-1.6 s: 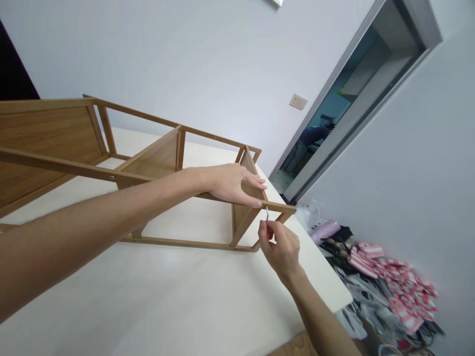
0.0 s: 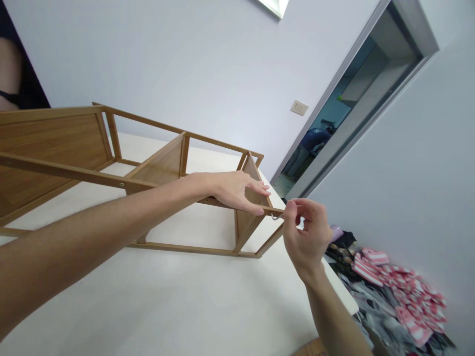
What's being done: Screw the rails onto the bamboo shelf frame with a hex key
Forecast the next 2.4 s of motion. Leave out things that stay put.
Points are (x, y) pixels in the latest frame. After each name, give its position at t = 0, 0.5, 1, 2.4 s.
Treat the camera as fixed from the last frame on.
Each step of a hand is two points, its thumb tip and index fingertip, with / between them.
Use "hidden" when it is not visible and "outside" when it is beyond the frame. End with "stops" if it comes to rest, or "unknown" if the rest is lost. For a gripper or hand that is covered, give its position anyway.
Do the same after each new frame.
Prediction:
right hand: (290, 201)/(292, 202) (279, 214)/(284, 206) (280, 217)/(288, 215) (271, 219)/(275, 241)

